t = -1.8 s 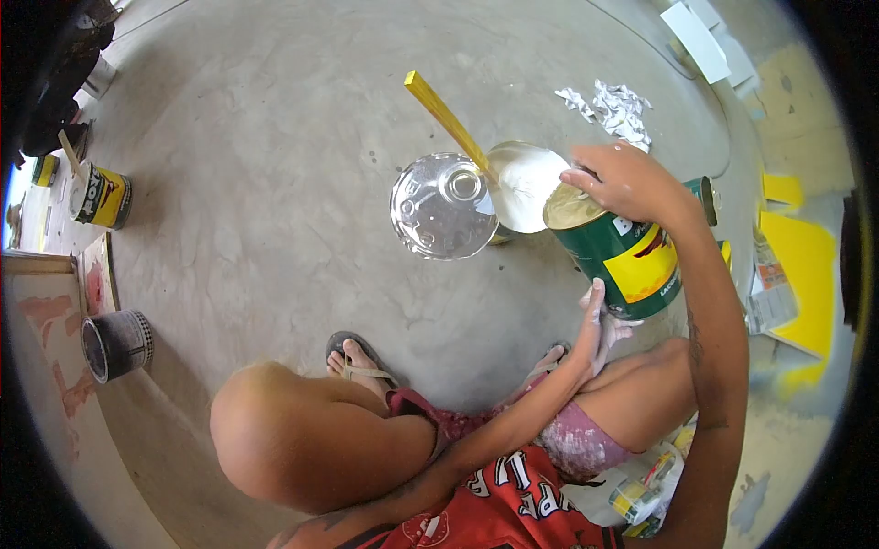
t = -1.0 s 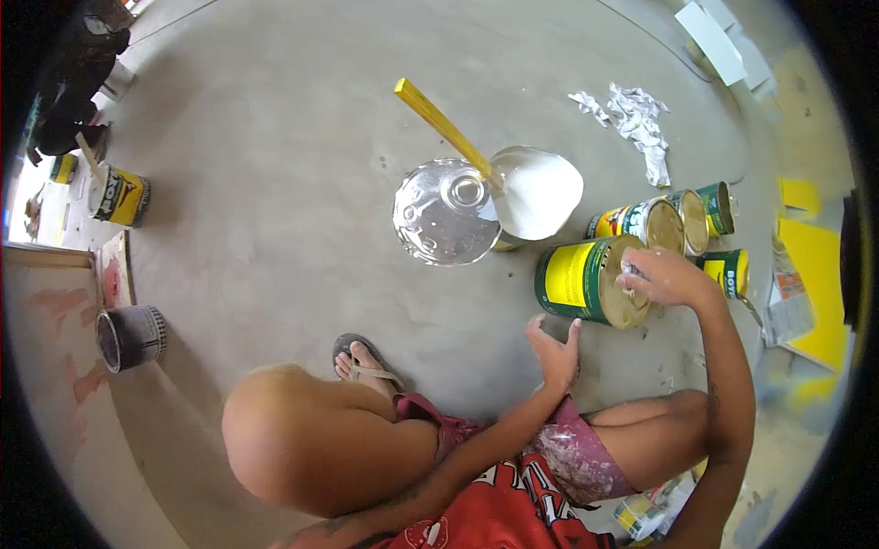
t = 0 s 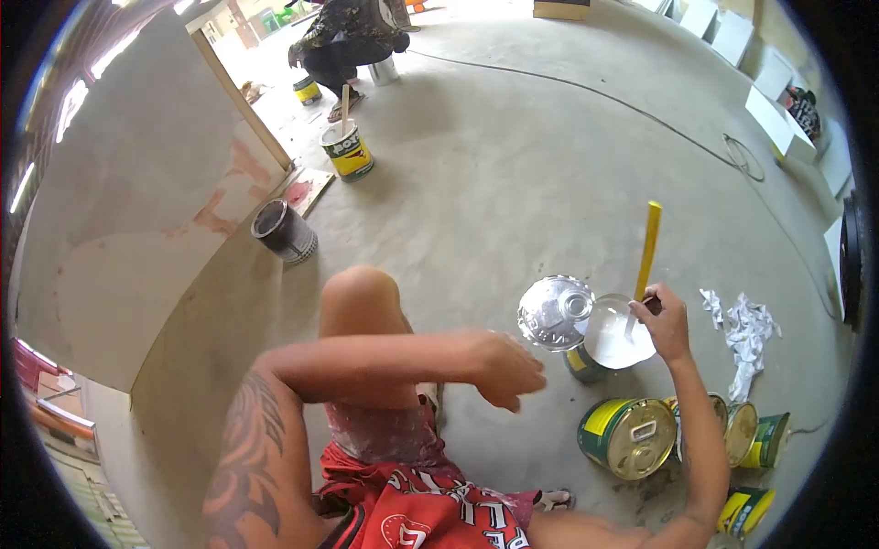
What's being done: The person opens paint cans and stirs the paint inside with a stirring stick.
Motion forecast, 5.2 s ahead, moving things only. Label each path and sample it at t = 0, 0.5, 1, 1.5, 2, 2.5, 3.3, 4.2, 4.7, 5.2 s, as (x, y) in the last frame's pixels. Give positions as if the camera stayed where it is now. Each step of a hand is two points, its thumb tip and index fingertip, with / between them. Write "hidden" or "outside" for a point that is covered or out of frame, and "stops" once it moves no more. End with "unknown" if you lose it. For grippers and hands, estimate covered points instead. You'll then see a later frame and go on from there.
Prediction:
yellow wooden stirring stick: (641, 285) (647, 318) (644, 321) (647, 317) (644, 319) stops
left hand: (513, 413)/(522, 389) (500, 417)/(503, 404) (494, 407)/(498, 401) (493, 407)/(497, 403) (494, 407)/(497, 404) (496, 408)/(499, 406) (496, 412)/(504, 405) (496, 408)/(502, 406) stops
right hand: (632, 309)/(641, 303) (632, 332)/(631, 333) (630, 330)/(630, 327) (632, 328)/(634, 320) (630, 327)/(633, 319) (629, 328)/(632, 317) (633, 334)/(636, 326) (622, 335)/(625, 332) stops

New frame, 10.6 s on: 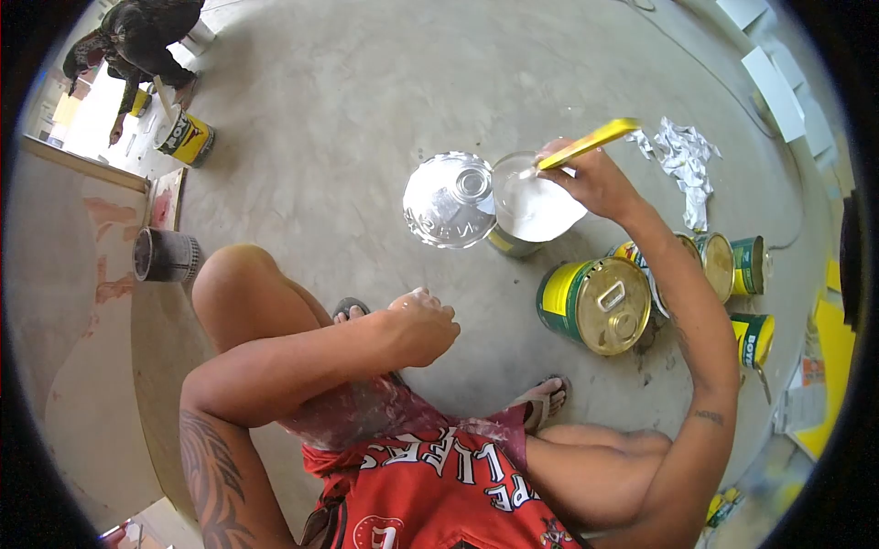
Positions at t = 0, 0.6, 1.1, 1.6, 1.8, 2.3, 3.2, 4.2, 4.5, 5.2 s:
yellow wooden stirring stick: (554, 161) (558, 173) (559, 178) (562, 171) (547, 179) (549, 178) (539, 160) (547, 159) (541, 155) (544, 167)
right hand: (547, 180)/(542, 168) (550, 194)/(545, 187) (552, 199)/(546, 192) (554, 194)/(550, 188) (540, 191)/(535, 181) (542, 198)/(536, 187) (539, 191)/(539, 184) (542, 193)/(539, 181) (549, 187)/(547, 177) (541, 198)/(536, 187)

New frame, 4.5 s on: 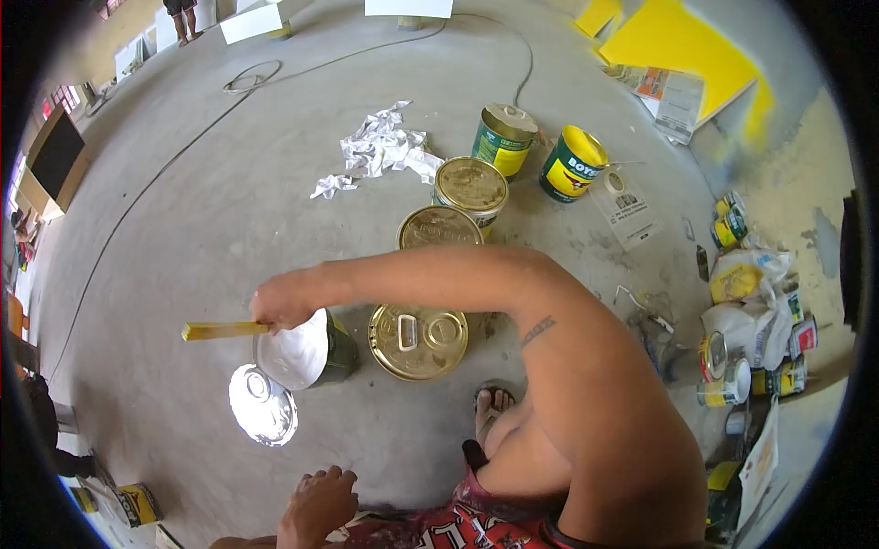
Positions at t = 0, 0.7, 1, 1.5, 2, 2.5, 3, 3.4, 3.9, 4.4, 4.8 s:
yellow wooden stirring stick: (255, 328) (259, 338) (245, 339) (250, 343) (249, 348) (262, 333) (255, 273) (258, 243) (265, 226) (274, 217) (274, 209)
right hand: (282, 339)/(276, 332) (279, 358)/(273, 352) (270, 350)/(270, 335) (272, 355)/(266, 341) (275, 355)/(272, 345) (272, 355)/(266, 349) (263, 303)/(260, 290) (252, 244)/(254, 231) (261, 203)/(260, 197) (275, 171)/(274, 171) (277, 159)/(276, 160)

